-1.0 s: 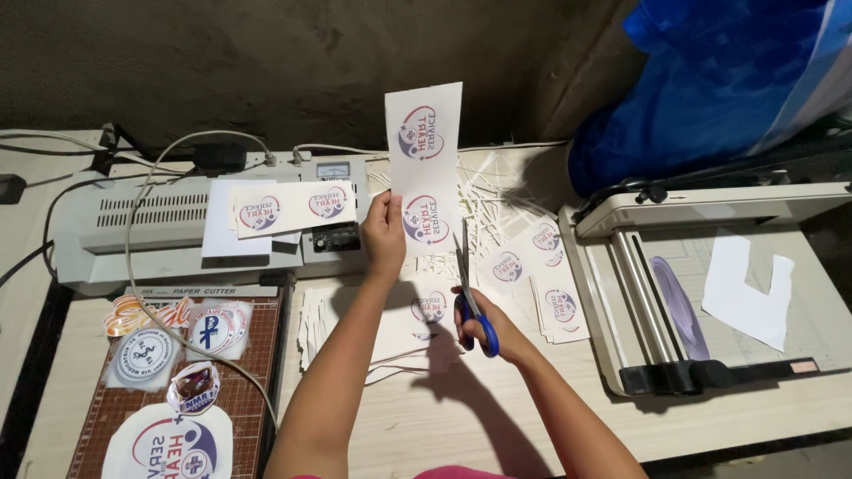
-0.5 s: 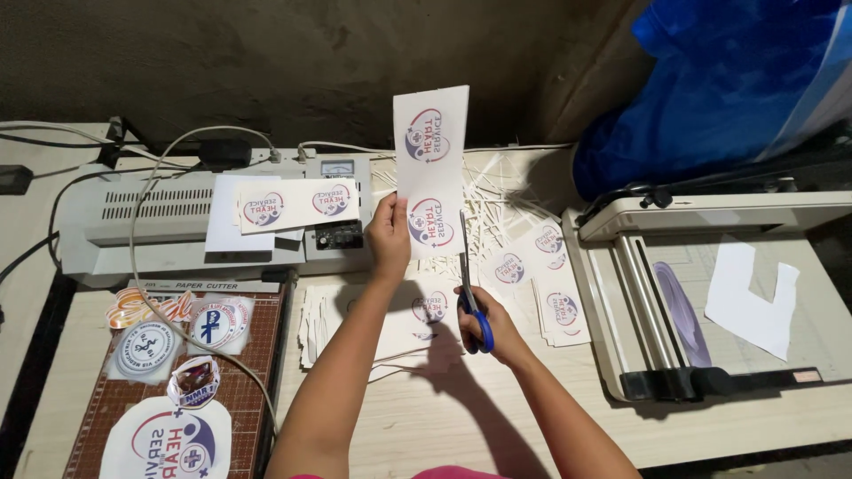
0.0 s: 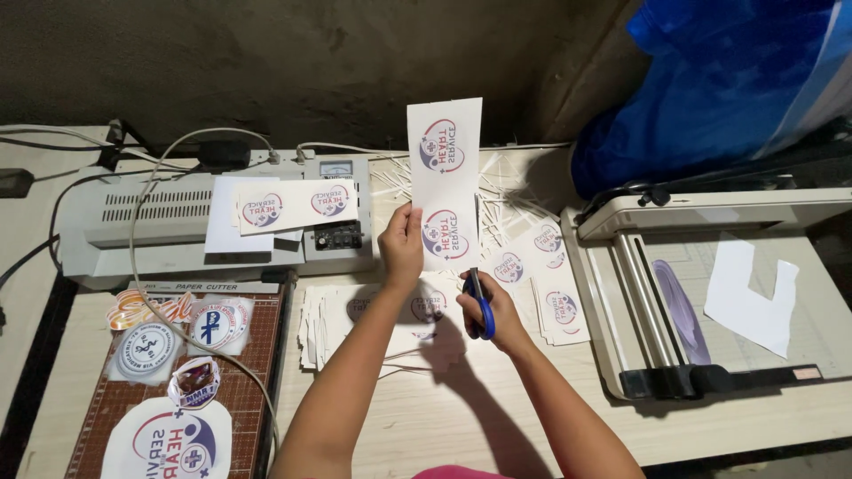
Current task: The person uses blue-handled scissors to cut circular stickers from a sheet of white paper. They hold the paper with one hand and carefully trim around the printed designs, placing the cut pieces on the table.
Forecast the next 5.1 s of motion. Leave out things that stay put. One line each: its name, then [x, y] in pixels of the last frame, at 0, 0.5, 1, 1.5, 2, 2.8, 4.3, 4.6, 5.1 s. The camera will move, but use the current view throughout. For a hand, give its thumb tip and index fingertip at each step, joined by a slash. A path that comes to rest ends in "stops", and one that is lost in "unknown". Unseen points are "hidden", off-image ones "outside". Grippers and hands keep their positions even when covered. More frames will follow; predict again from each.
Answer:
blue-handled scissors: [477, 283] [493, 277] [500, 275] [497, 268] [498, 273] [525, 229] [508, 291] [502, 293] [503, 286]
white paper strip with two printed logos: [446, 186] [462, 206] [471, 224] [464, 231] [469, 250] [447, 294] [423, 241] [426, 241] [433, 253]
left hand: [419, 211]/[419, 205] [435, 228]/[436, 222] [442, 244]/[442, 238] [438, 250]/[439, 243] [443, 264]/[442, 258] [417, 282]/[424, 280] [447, 240]/[454, 258] [448, 243]/[453, 276] [453, 258]/[458, 278]
right hand: [457, 299]/[460, 278] [469, 286]/[471, 264] [472, 278]/[475, 253] [475, 278]/[475, 258] [477, 271]/[481, 252] [501, 257]/[506, 228] [503, 323]/[488, 291] [497, 321]/[488, 295] [493, 308]/[484, 288]

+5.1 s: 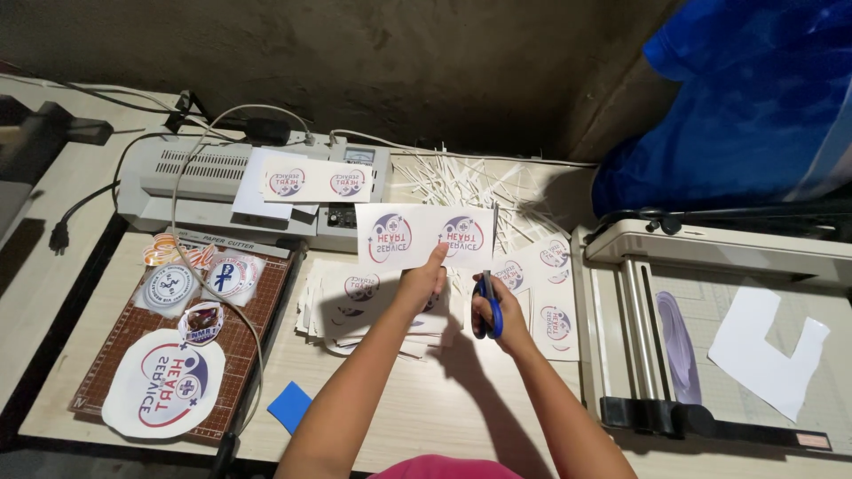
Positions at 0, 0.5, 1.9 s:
blue-handled scissors: [487, 279] [493, 252] [472, 301]
white paper strip with two printed logos: [426, 237] [448, 276] [432, 191]
left hand: [444, 244]/[446, 265] [447, 301]/[444, 304] [423, 211]/[422, 215]
right hand: [472, 297]/[471, 280] [488, 270]/[477, 257] [459, 332]/[456, 306]

